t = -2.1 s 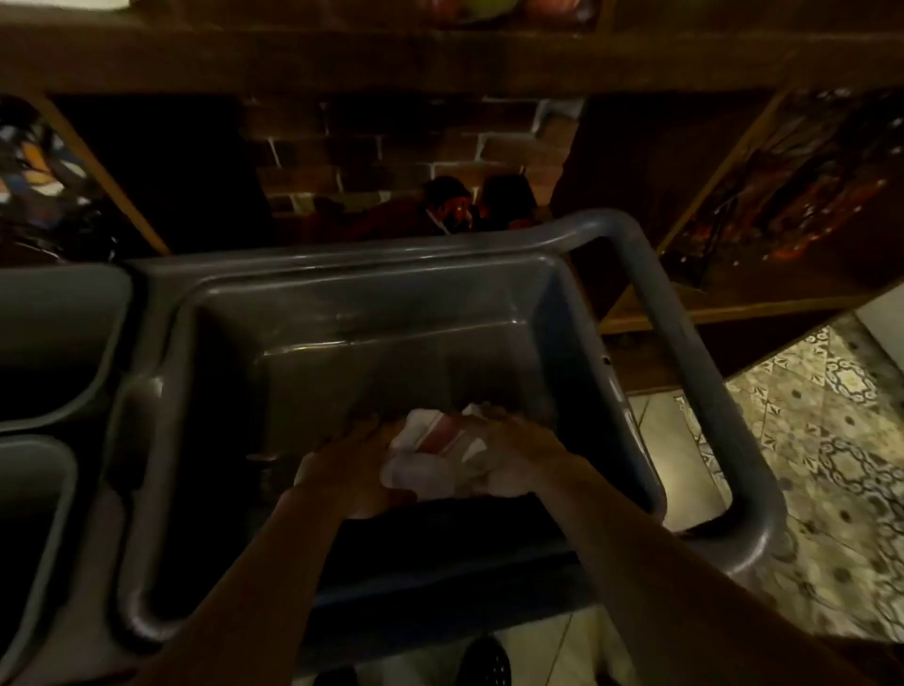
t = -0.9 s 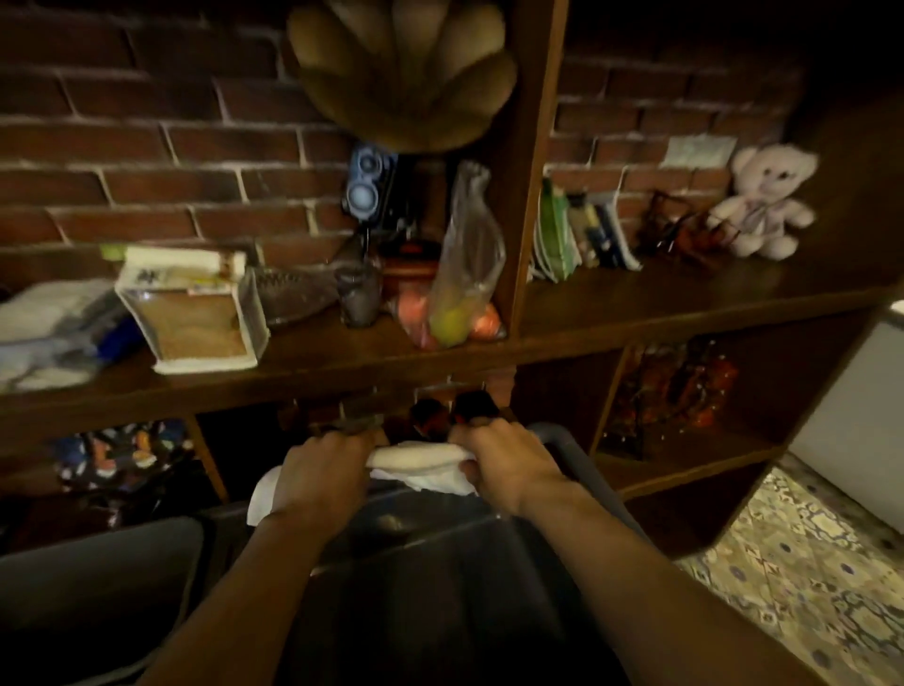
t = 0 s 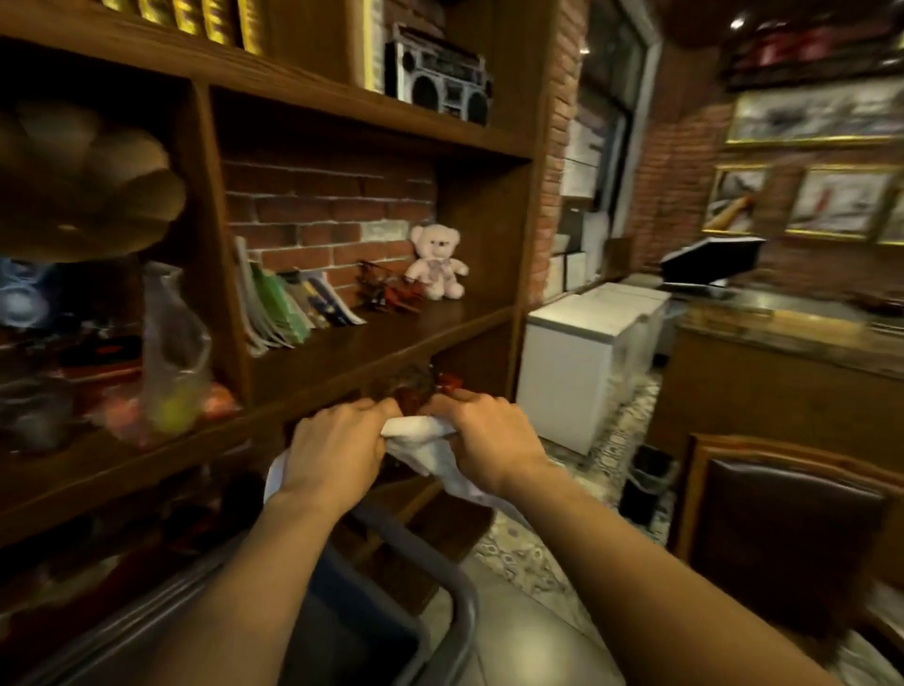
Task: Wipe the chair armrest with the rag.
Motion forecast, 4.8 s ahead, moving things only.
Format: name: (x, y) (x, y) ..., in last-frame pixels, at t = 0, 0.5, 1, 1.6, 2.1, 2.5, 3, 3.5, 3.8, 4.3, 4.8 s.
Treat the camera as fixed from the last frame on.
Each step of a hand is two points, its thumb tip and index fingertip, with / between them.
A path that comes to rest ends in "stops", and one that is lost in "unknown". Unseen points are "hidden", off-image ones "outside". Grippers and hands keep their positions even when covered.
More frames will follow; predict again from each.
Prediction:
white rag with pink stripes: (417, 438) (706, 469) (755, 552) (683, 646) outside outside outside outside (730, 611) (652, 599) (653, 573)
left hand: (386, 432)/(400, 414) (682, 463)/(695, 451) (730, 541)/(747, 532) (663, 650)/(683, 627) (681, 659)/(684, 644) (678, 660)/(682, 643) (675, 659)/(681, 643) (681, 665)/(681, 645) (687, 683)/(682, 648) (680, 679)/(686, 654) (679, 678)/(684, 654)
right hand: (447, 460)/(425, 420) (734, 479)/(715, 454) (766, 566)/(764, 539) (697, 674)/(688, 631) outside outside outside/(669, 685) outside (753, 636)/(738, 605) (688, 626)/(660, 588) (669, 592)/(648, 560)

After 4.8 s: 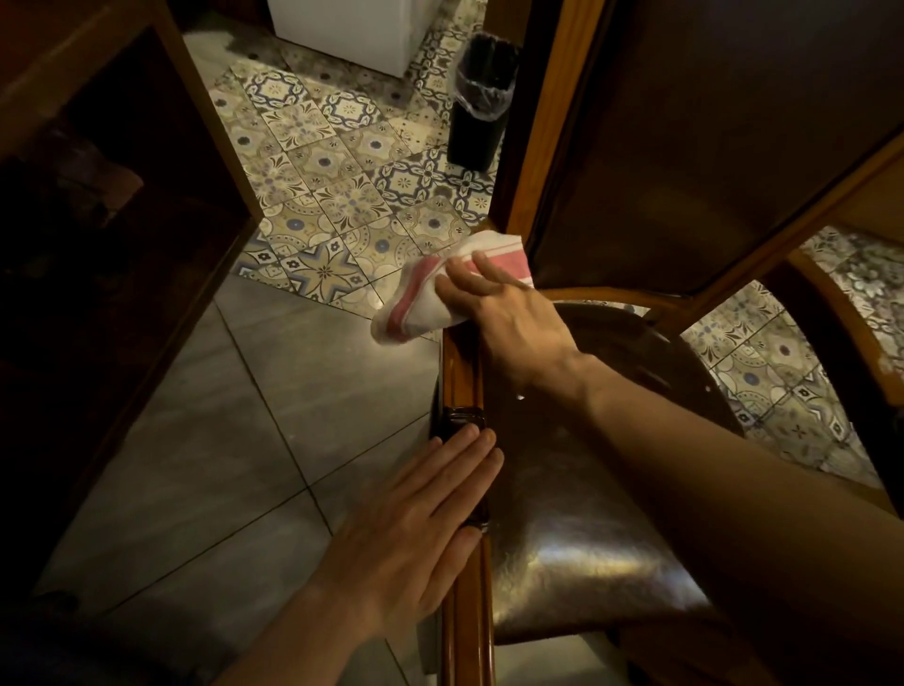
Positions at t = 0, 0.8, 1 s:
white rag with pink stripes: (446, 286) (452, 447) (467, 568)
left hand: (477, 517)/(493, 448) (480, 589)/(485, 538) (494, 612)/(488, 470)
right hand: (477, 316)/(436, 259) (473, 482)/(441, 442) (503, 563)/(461, 517)

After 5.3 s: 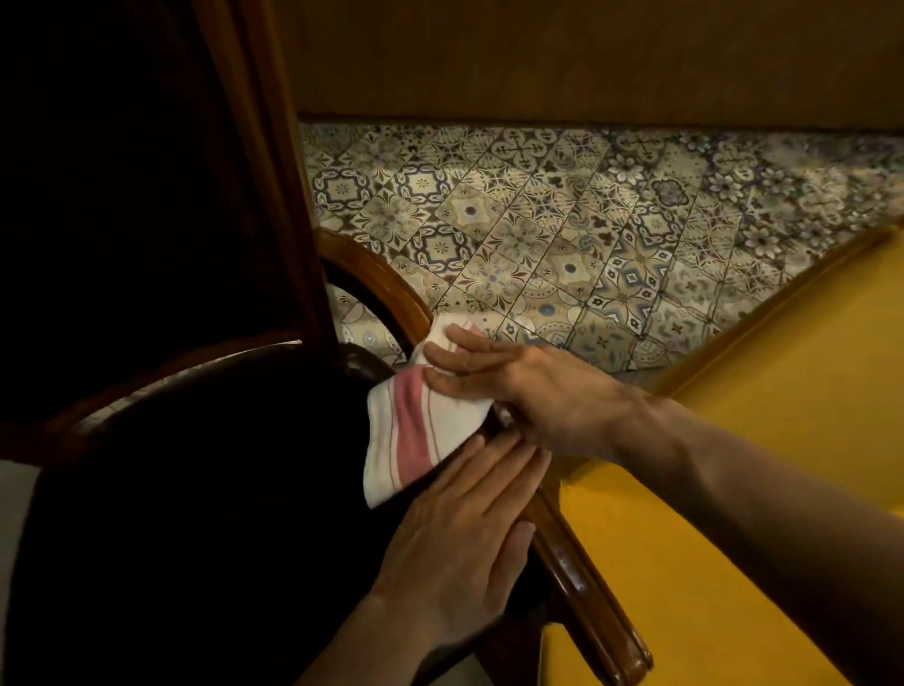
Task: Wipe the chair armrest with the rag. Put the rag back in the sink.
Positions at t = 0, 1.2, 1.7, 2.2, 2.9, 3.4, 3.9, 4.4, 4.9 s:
white rag with pink stripes: (428, 410) (432, 406) (441, 425) (515, 489) (747, 574) hidden hidden hidden hidden
left hand: (532, 511)/(544, 448) (536, 512)/(542, 451) (553, 528)/(556, 490) (490, 507)/(504, 441) (575, 523)/(632, 448) unknown
right hand: (509, 400)/(425, 358) (487, 394)/(426, 352) (495, 424)/(444, 370) (556, 499)/(524, 458) outside unknown

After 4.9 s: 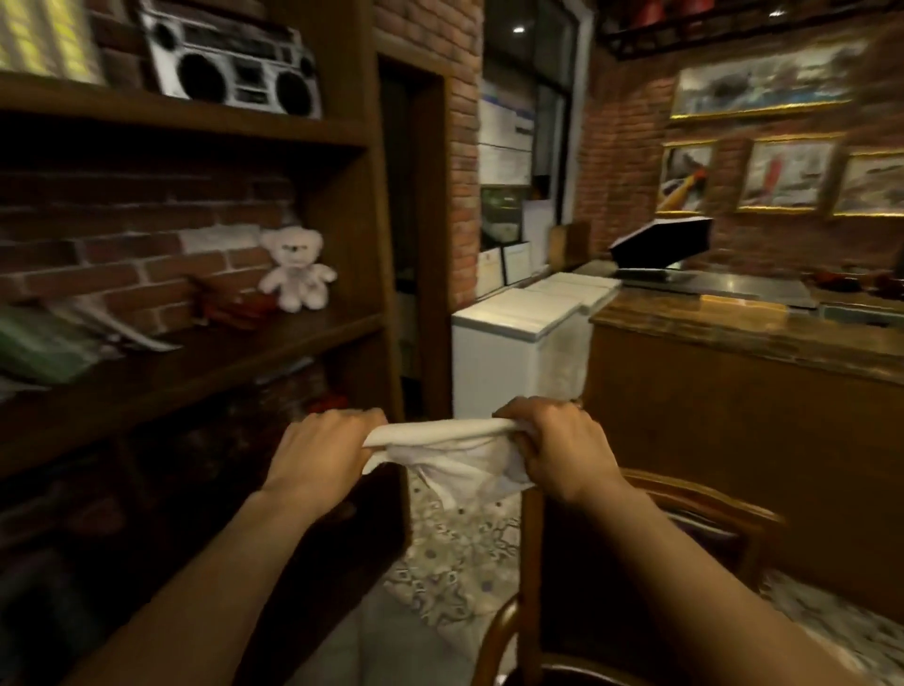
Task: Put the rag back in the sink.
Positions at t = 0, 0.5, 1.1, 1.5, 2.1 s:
white rag with pink stripes: (449, 453) outside outside outside outside
left hand: (379, 445)/(386, 435) outside outside outside outside
right hand: (514, 437)/(493, 417) (5, 504)/outside outside outside outside

